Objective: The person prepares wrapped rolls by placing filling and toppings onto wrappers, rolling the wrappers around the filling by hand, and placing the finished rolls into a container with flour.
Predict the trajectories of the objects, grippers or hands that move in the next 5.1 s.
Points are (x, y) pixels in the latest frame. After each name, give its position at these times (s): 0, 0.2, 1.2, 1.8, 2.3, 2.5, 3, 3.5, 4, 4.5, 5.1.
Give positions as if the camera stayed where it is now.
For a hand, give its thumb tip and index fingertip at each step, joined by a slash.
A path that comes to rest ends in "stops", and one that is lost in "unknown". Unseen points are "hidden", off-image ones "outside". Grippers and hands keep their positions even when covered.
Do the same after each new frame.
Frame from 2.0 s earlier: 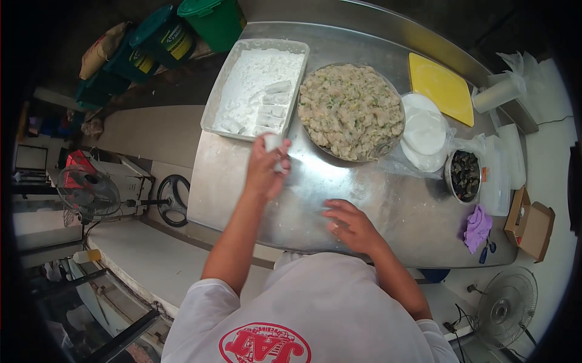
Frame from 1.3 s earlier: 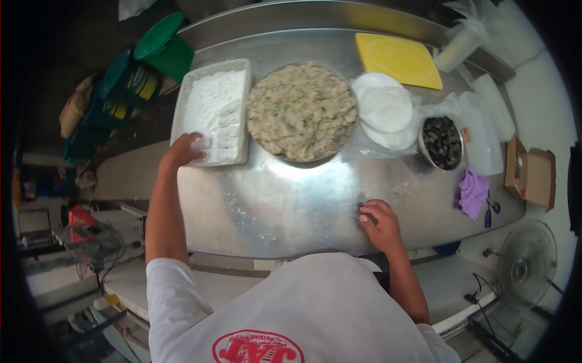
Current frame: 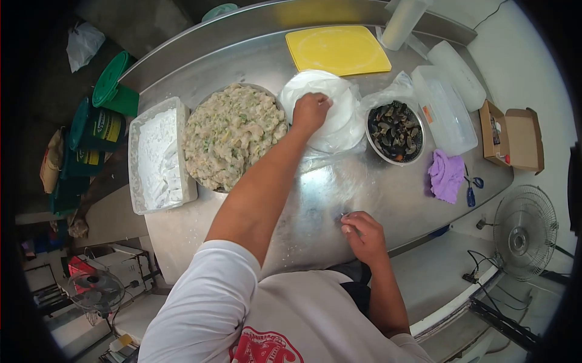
thin translucent roll wrapper: (326, 107) (353, 124) (272, 215) stops
lump of minced filling: hidden hidden hidden hidden hidden hidden (270, 160) (257, 191) (265, 235) (271, 238) (272, 239)
left hand: (331, 106)/(327, 102) (340, 141)/(338, 138) (264, 238)/(261, 224) (278, 240)/(275, 238) (285, 241)/(274, 237) (285, 241)/(274, 236) (282, 242)/(273, 236) (272, 245)/(262, 232) (271, 247)/(260, 224) (271, 245)/(266, 234) (273, 244)/(268, 235)
right hand: (345, 227)/(344, 222) (355, 217)/(358, 204) (290, 236)/(287, 218) (312, 197)/(317, 179) (263, 164)/(263, 155) (266, 165)/(264, 161) (273, 162)/(266, 156) (259, 205)/(253, 183) (275, 243)/(266, 229) (283, 242)/(274, 232) (277, 237)/(272, 229)

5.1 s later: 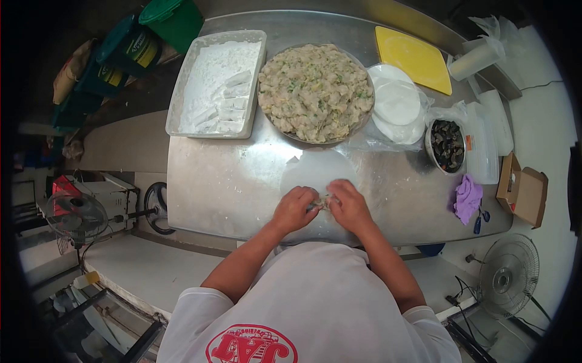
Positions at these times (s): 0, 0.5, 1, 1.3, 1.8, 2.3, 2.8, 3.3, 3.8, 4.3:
left hand: (317, 208)/(317, 198) (322, 209)/(322, 191) (322, 209)/(326, 189) (323, 210)/(324, 188) (321, 211)/(323, 187) (316, 210)/(316, 193) (317, 209)/(320, 196) (319, 208)/(317, 187) stops
right hand: (330, 201)/(328, 191) (331, 145)/(322, 137) (346, 144)/(341, 137) (357, 139)/(349, 132) (345, 142)/(339, 139) (331, 209)/(327, 202) (330, 206)/(329, 200) (344, 129)/(347, 127) (439, 146)/(442, 140) (455, 151)/(457, 144)

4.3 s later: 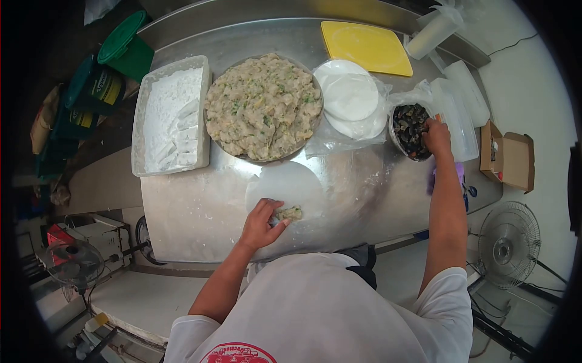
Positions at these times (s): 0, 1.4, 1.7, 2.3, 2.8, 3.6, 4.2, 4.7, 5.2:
thin translucent roll wrapper: (285, 191) (285, 191) (285, 191) (280, 194) (295, 191) (301, 191) (291, 189) (287, 189) (287, 193)
left hand: (287, 222)/(282, 203) (286, 222)/(287, 206) (286, 223)/(285, 211) (261, 215)/(254, 213) (286, 215)/(282, 200) (294, 201)/(290, 190) (294, 200)/(291, 186) (284, 212)/(277, 195) (285, 213)/(285, 201)
right hand: (425, 134)/(426, 126) (293, 220)/(287, 213) (297, 209)/(297, 203) (291, 211)/(282, 193) (300, 224)/(301, 209) (310, 210)/(320, 208) (293, 225)/(289, 224) (293, 215)/(290, 208) (292, 211)/(289, 202)

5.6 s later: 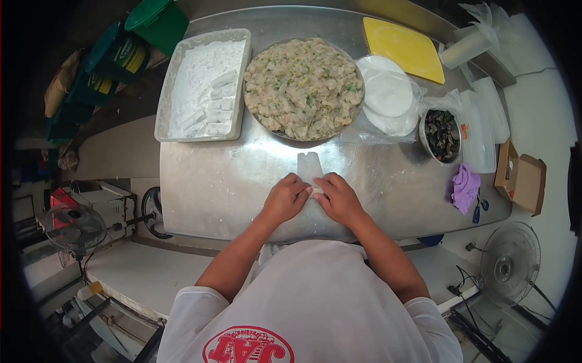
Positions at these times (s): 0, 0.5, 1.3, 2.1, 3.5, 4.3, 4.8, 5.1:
thin translucent roll wrapper: (310, 179) (312, 180) (309, 173) (304, 172) (181, 107) (249, 138) (266, 157) (271, 157)
left hand: (309, 192)/(308, 189) (308, 196)/(308, 186) (307, 190)/(307, 175) (303, 175)/(300, 164) (189, 108)/(191, 92) (252, 157)/(255, 115) (270, 180)/(279, 138) (275, 181)/(284, 140)
right hand: (318, 194)/(315, 186) (316, 196)/(315, 188) (316, 184)/(312, 173) (304, 184)/(307, 170) (324, 203)/(320, 191) (278, 161)/(273, 146) (281, 170)/(269, 164) (286, 171)/(275, 165)

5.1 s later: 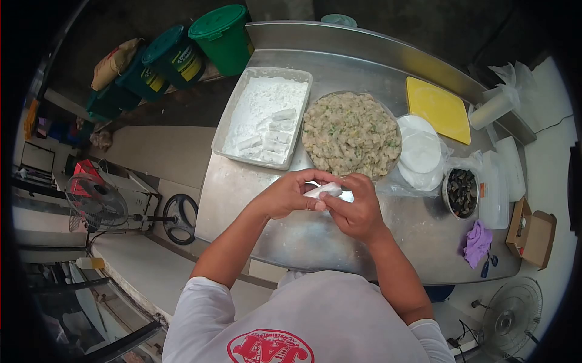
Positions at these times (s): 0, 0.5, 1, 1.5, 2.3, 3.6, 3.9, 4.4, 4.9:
thin translucent roll wrapper: (324, 191) (327, 201) (335, 207) (338, 215) (357, 230) (363, 217) (366, 214) (364, 181) (356, 170)
left hand: (326, 210)/(335, 179) (327, 215)/(340, 168) (336, 218)/(335, 202) (337, 224)/(335, 207) (356, 231)/(356, 218) (369, 227)/(358, 204) (366, 215)/(359, 186) (357, 178)/(357, 176) (355, 176)/(359, 155)
right hand: (333, 205)/(327, 197) (339, 199)/(339, 187) (341, 215)/(345, 194) (343, 227)/(349, 211) (369, 231)/(367, 226) (373, 223)/(372, 216) (374, 210)/(373, 204) (379, 184)/(382, 175) (359, 178)/(365, 157)

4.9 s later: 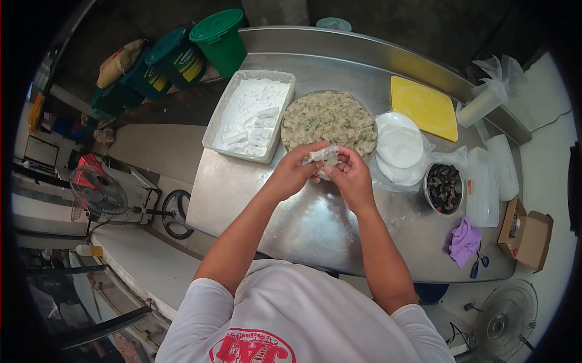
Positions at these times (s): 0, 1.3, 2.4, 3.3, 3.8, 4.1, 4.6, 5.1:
thin translucent roll wrapper: (324, 160) (320, 153) (306, 155) (281, 165) (287, 170) stops
dark topping piece: hidden (332, 158) (342, 149) (352, 161) stops
left hand: (321, 165)/(326, 146) (317, 155)/(313, 143) (295, 153)/(291, 133) (274, 163)/(267, 165) (287, 173)/(281, 166) (307, 162)/(306, 146) (398, 173)/(394, 173) (397, 188)/(397, 178)
right hand: (325, 167)/(334, 148) (325, 163)/(331, 147) (336, 153)/(346, 138) (347, 183)/(348, 164) (366, 208)/(366, 206) (382, 219)/(382, 215) (425, 194)/(419, 194) (433, 209)/(437, 207)

